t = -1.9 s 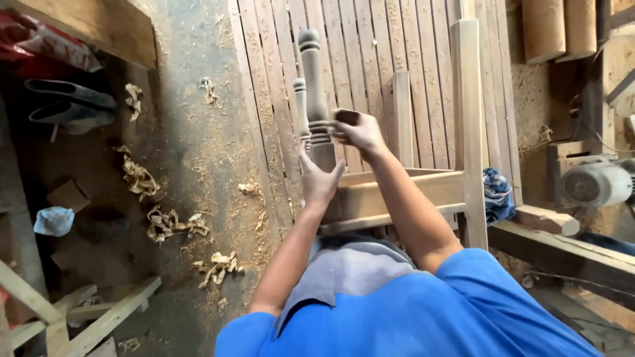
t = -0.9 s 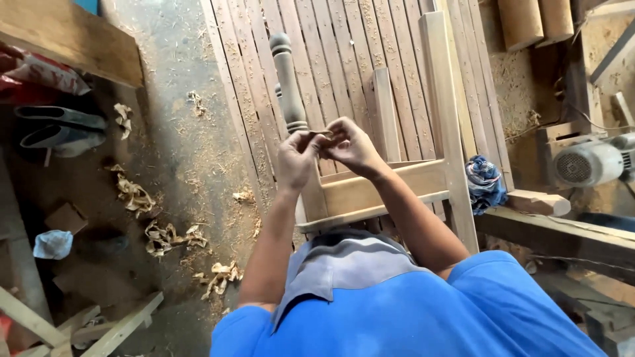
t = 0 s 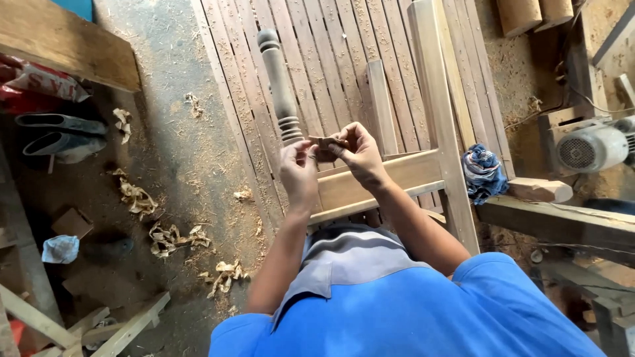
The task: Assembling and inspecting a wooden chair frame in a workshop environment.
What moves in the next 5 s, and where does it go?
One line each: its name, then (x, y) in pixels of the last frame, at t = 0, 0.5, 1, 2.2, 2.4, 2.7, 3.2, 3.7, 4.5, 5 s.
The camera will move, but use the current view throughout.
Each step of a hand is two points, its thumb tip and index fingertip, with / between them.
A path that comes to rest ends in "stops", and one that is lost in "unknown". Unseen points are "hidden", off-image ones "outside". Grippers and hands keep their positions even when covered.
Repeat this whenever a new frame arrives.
small folded piece of brown sandpaper: (326, 146) (324, 140) (280, 123) (281, 121) (271, 119) (330, 116) hidden hidden hidden hidden
left hand: (316, 145)/(307, 142) (324, 148)/(316, 141) (310, 163)/(277, 151) (308, 160)/(279, 146) (305, 162)/(277, 146) (310, 158)/(277, 141) (381, 178)/(369, 178) (384, 160)/(365, 160) (391, 162)/(373, 166) (421, 178)/(419, 161)
right hand: (327, 144)/(339, 137) (319, 146)/(319, 137) (276, 131)/(272, 122) (276, 127)/(275, 118) (267, 127)/(271, 114) (325, 115)/(327, 115) (450, 169)/(449, 172) (468, 183)/(471, 167) (455, 187)/(475, 174) (457, 195)/(477, 181)

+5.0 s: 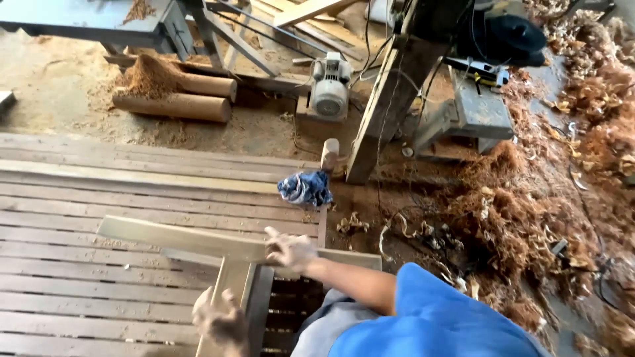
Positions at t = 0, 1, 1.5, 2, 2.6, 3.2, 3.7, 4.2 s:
smartphone with red screen: hidden hidden hidden hidden (445, 65) (458, 58) hidden hidden
left hand: (228, 291)/(213, 287) (234, 234)/(204, 230) (231, 232)/(203, 235) (231, 247)/(200, 250) (233, 244)/(202, 248) (231, 246)/(201, 251) (197, 221)/(177, 227) (225, 234)/(199, 230)
right hand: (267, 257)/(264, 234) (346, 223)/(354, 230) (463, 87)/(458, 94) (470, 62)/(471, 65) (440, 98)/(447, 95) (450, 89)/(456, 88) unknown

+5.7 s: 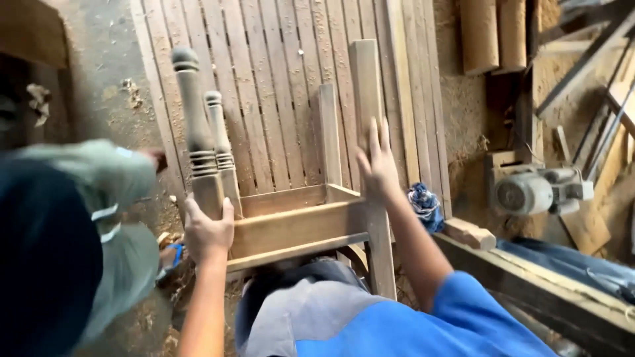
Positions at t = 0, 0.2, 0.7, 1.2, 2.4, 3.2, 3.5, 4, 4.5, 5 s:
small folded piece of brown sandpaper: hidden hidden hidden (355, 47) (365, 158) hidden hidden hidden hidden (359, 231)
left hand: (225, 202)/(195, 194) (226, 203)/(197, 195) (224, 202)/(194, 196) (225, 202)/(193, 195) (228, 205)/(200, 199) (270, 205)/(254, 186) (385, 222)/(395, 194) (230, 189)/(187, 175) (212, 197)/(194, 202) (184, 239)/(190, 229)
right hand: (355, 148)/(371, 119) (355, 151)/(377, 121) (353, 109)/(374, 77) (349, 50)/(367, 25) (356, 155)/(378, 124) (394, 257)/(405, 234) (424, 271)/(426, 262) (382, 216)/(383, 198) (379, 128)/(383, 114) (358, 227)/(355, 222)

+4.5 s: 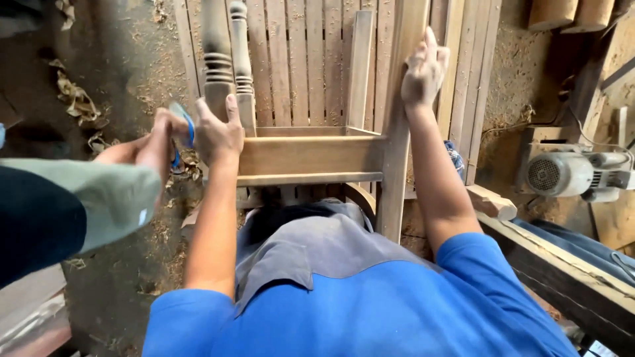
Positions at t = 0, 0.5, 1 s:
small folded piece of brown sandpaper: hidden (378, 161) (221, 171)
left hand: (229, 95)/(210, 101) (196, 135)/(204, 130) (166, 156)/(170, 140)
right hand: (424, 44)/(432, 29) (379, 158)/(376, 150) (222, 176)/(228, 171)

